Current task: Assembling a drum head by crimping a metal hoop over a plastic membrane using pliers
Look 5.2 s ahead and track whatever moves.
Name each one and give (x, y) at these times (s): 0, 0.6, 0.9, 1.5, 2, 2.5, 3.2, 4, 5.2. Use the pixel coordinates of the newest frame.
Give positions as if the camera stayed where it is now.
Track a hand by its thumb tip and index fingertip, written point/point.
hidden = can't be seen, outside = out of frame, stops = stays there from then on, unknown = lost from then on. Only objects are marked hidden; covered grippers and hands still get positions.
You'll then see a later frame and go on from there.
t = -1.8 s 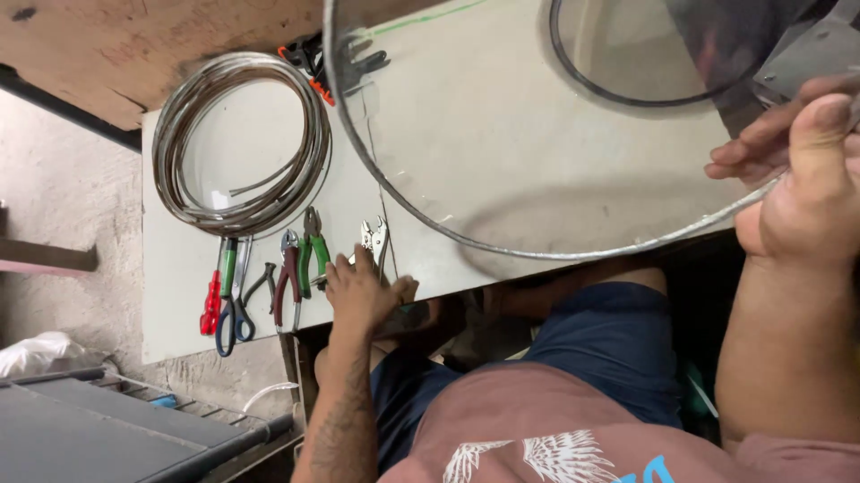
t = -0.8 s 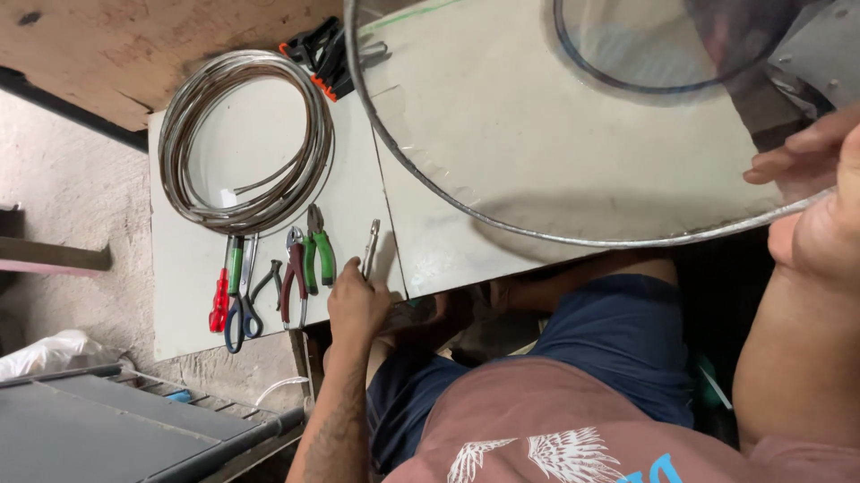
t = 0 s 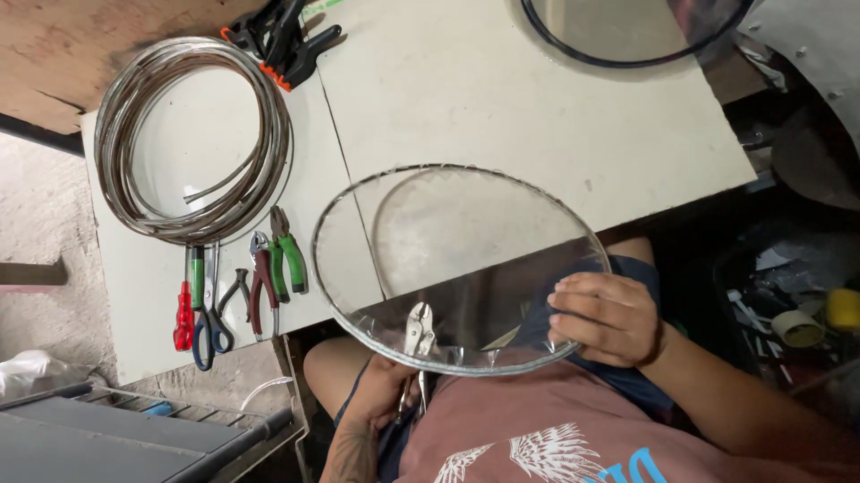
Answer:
clear drum head with silver hoop: (461, 268) (467, 269) (480, 251) (491, 231) (483, 225) (569, 180) (642, 111) (638, 126) (627, 127)
silver locking pliers: (415, 356) (398, 358) (401, 349) (366, 371) (374, 369) (355, 358) (431, 315) (434, 306) (435, 307)
left hand: (427, 355)/(431, 359) (401, 395)/(416, 378) (400, 401)/(419, 365) (354, 421)/(386, 366) (355, 426)/(394, 360) (361, 409)/(378, 353) (435, 357)/(436, 297) (427, 347)/(447, 288) (423, 346)/(441, 290)
right hand: (555, 336)/(556, 320) (560, 334)/(564, 314) (551, 321)/(557, 303) (585, 311)/(606, 267) (538, 318)/(547, 306) (643, 247)/(663, 215) (816, 99)/(763, 113) (816, 111)/(800, 78) (802, 116)/(786, 84)

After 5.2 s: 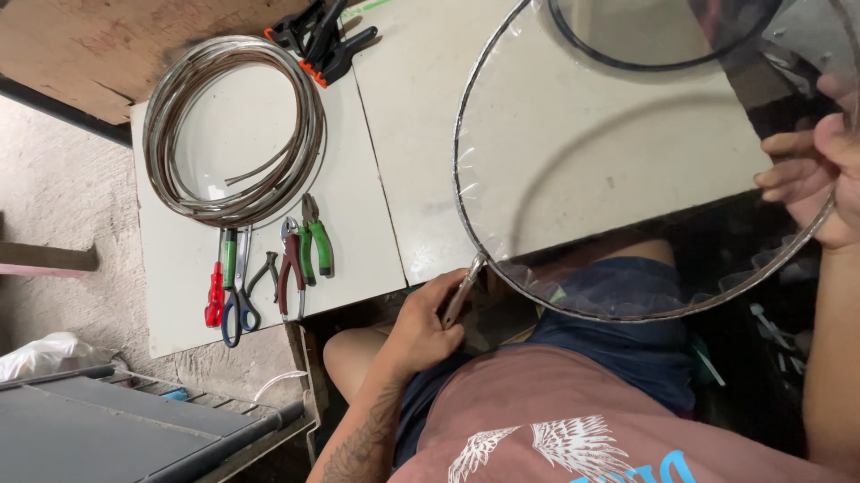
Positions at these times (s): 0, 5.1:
clear drum head with silver hoop: (656, 127) (507, 179)
silver locking pliers: (464, 290) (358, 221)

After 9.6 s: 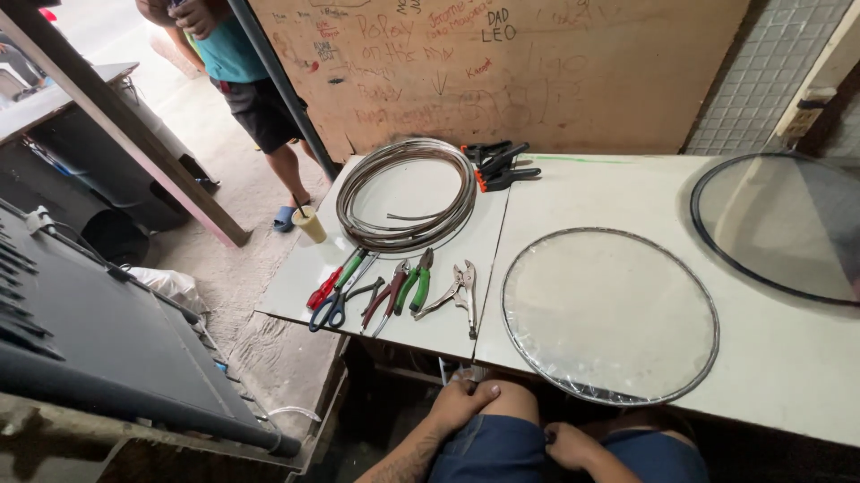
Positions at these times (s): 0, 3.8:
left hand: (498, 386)/(475, 405) (405, 411)/(396, 410)

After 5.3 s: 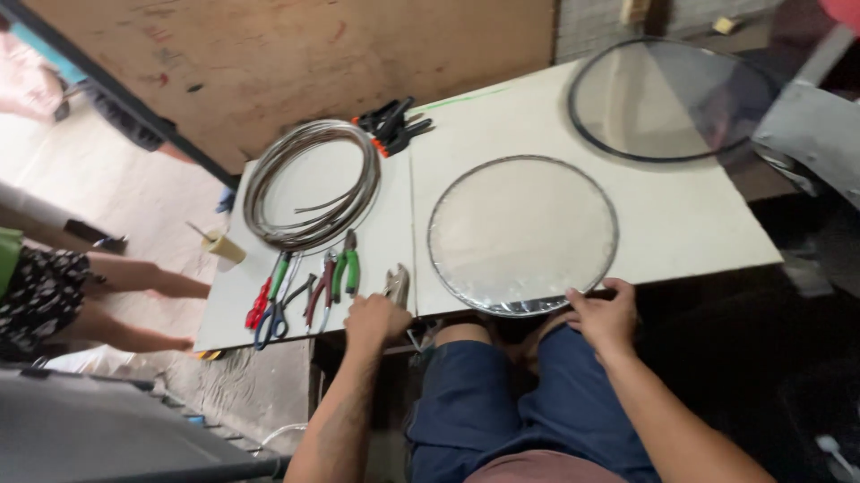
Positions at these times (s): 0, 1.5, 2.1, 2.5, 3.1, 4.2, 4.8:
clear drum head with silver hoop: (523, 236) (531, 137) (545, 138) (549, 139) (555, 142) (570, 125) (628, 112)
silver locking pliers: (395, 293) (496, 341) (491, 341) (479, 342) (460, 338) (475, 273) (528, 219)
left hand: (386, 304)/(378, 306) (495, 371)/(498, 351) (490, 371)/(498, 353) (484, 370)/(488, 352) (473, 357)/(483, 349) (475, 309)/(495, 280) (506, 254)/(531, 213)
right hand: (569, 291)/(606, 282) (623, 225)/(597, 224) (637, 231)/(611, 227) (641, 231)/(615, 228) (658, 228)/(628, 228) (665, 185)/(642, 184) (707, 128)/(683, 133)

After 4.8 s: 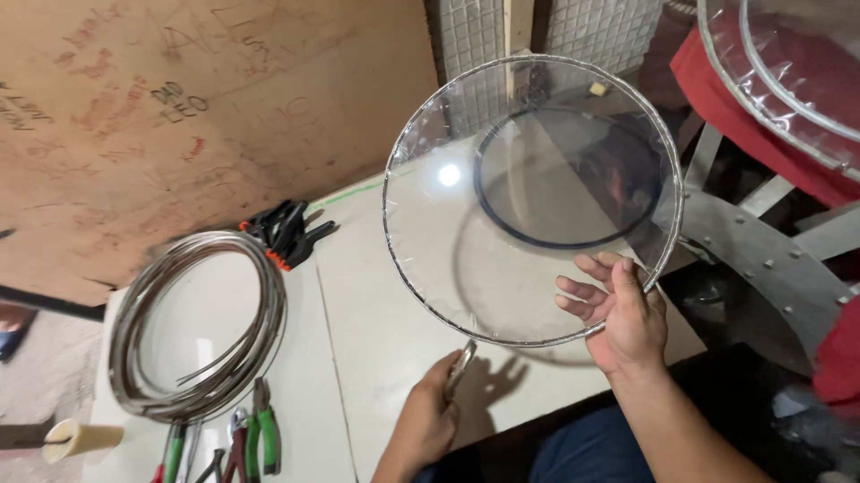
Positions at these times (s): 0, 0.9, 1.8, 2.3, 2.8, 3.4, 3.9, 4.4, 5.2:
clear drum head with silver hoop: (533, 201) (489, 259) (434, 328) (409, 354) (493, 382) (550, 343) (526, 398) outside (492, 480)
silver locking pliers: (460, 370) (358, 367) (346, 398) (346, 398) (346, 398) (362, 373) (418, 415) (413, 399) (414, 399)
left hand: (444, 412)/(461, 352) (363, 370)/(346, 353) (301, 414)/(305, 397) unknown
right hand: (622, 261)/(598, 257) (620, 284)/(588, 284) (663, 347)/(575, 349) (632, 328)/(607, 299) (568, 454)/(527, 435) (643, 409)/(647, 361) (666, 467)/(630, 445) outside outside

